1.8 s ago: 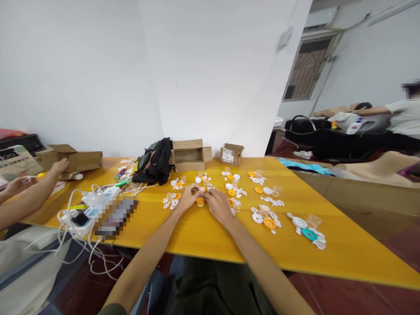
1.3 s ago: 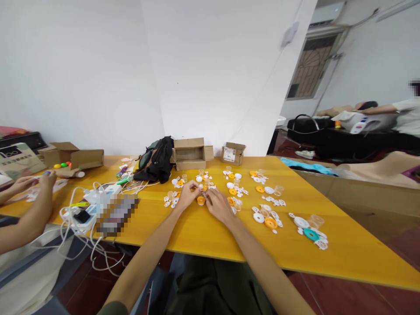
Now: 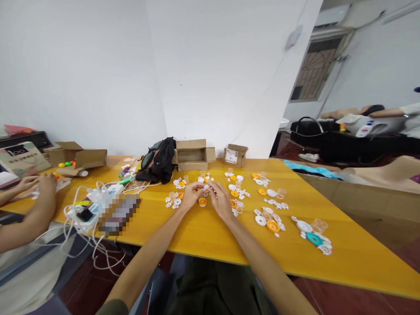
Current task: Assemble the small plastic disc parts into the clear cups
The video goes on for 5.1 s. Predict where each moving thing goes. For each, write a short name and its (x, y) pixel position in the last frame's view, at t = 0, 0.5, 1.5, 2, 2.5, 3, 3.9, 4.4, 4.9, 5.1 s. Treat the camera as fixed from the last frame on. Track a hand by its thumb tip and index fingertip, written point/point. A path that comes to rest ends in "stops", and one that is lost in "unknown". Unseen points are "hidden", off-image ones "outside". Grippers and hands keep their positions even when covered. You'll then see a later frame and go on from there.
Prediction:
small white disc assembly: (205, 187) (206, 187) (206, 188) (207, 187) (200, 185) stops
left hand: (206, 189)/(206, 188) (208, 191)/(207, 186) (206, 189)/(207, 187) (207, 191)/(209, 185) (201, 182)/(204, 184) (201, 182)/(201, 185) (201, 185)/(202, 187) stops
right hand: (208, 188)/(202, 185) (208, 186)/(203, 184) (208, 186)/(202, 186) (207, 186)/(204, 185) (211, 192)/(202, 191) (209, 197)/(202, 196) (208, 198)/(201, 198) (208, 198)/(202, 198) (207, 193)/(203, 195) (208, 190)/(201, 190)

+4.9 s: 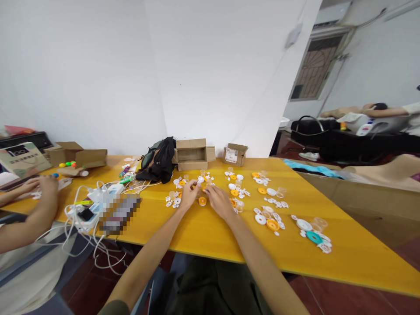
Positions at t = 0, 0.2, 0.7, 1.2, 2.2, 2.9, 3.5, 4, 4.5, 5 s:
orange plastic disc: (202, 201) (202, 201) (202, 201) (202, 201) (202, 201) (202, 201) (202, 201) (205, 190) (202, 200) (202, 199)
small white disc assembly: (198, 184) (200, 185) (206, 187) (206, 186) (207, 187) (207, 188) (207, 187) (212, 185) (210, 189) (206, 195)
left hand: (202, 183)/(202, 184) (203, 184)/(204, 186) (204, 188)/(208, 188) (207, 187)/(209, 189) (207, 188)/(208, 191) (207, 188)/(209, 191) (206, 187)/(208, 191) (210, 196)/(210, 183) (207, 211)/(207, 196) (208, 208)/(203, 199)
right hand: (207, 193)/(203, 194) (208, 189)/(201, 190) (207, 188)/(205, 184) (208, 187)/(203, 185) (207, 187)/(206, 188) (206, 186)/(205, 189) (206, 187)/(205, 189) (211, 183)/(210, 184) (208, 187)/(209, 188) (204, 196)/(201, 197)

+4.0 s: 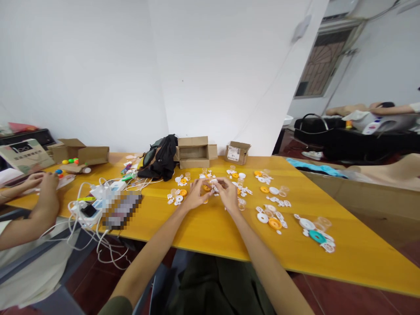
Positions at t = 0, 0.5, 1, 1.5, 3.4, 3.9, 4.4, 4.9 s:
orange plastic disc: (207, 188) (204, 198) (204, 197) (204, 198) hidden hidden hidden hidden
small white disc assembly: (214, 183) (212, 187) (208, 193) stops
left hand: (211, 193)/(211, 181) (208, 209)/(209, 194) (210, 206)/(205, 197) (211, 207)/(207, 195) (211, 198)/(206, 200) (211, 198)/(206, 199) (211, 198)/(206, 200) (210, 196)/(204, 197)
right hand: (213, 181)/(212, 182) (209, 185)/(210, 186) (206, 194)/(203, 195) (205, 194)/(201, 197) unknown

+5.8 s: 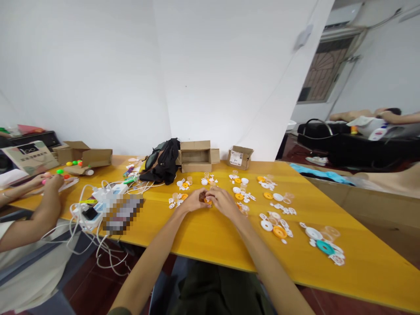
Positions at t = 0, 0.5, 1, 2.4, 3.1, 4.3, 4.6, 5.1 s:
orange plastic disc: (208, 201) (208, 202) (208, 202) (208, 191) stops
left hand: (215, 209)/(209, 199) (214, 209)/(209, 199) (215, 209)/(208, 200) (212, 195)/(209, 189) (210, 192)/(210, 187) (211, 190)/(210, 190) stops
right hand: (209, 197)/(204, 200) (208, 196)/(204, 199) (207, 197)/(204, 201) (208, 190)/(206, 192) (210, 190)/(207, 187) (209, 187)/(207, 194) stops

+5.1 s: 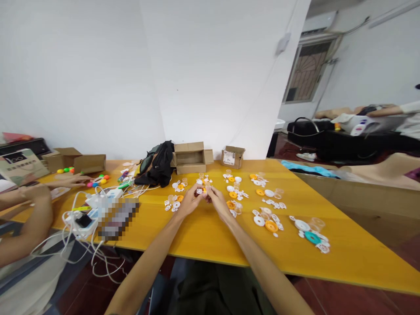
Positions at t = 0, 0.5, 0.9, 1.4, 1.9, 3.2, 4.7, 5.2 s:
orange plastic disc: (205, 191) (206, 191) (206, 192) (208, 195) (210, 198) (208, 198) (212, 191) (207, 192)
left hand: (206, 193)/(207, 191) (207, 194)/(205, 191) (208, 196)/(208, 192) (211, 198)/(212, 195) (210, 202)/(211, 198) (207, 193)/(209, 196) (205, 201)/(209, 200) (208, 196)/(208, 191)
right hand: (204, 185)/(204, 194) (204, 185)/(204, 194) (205, 184)/(206, 196) (206, 185)/(208, 199) (204, 189)/(209, 198) (204, 192)/(204, 195) (210, 187)/(211, 188) (206, 190)/(206, 190)

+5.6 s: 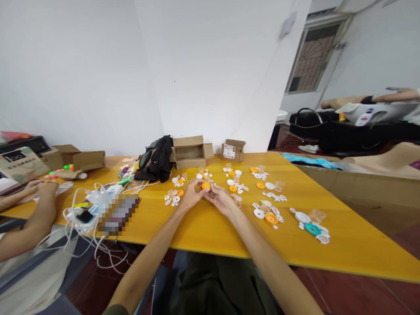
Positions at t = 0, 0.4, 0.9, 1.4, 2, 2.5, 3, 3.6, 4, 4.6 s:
left hand: (208, 189)/(207, 185) (207, 186)/(206, 182) (203, 180)/(203, 180) (205, 183)/(206, 178) (208, 184)/(210, 181) (207, 183)/(208, 180) (210, 186)/(210, 183) (209, 188)/(209, 181) (208, 187)/(208, 180) (207, 184)/(208, 180)

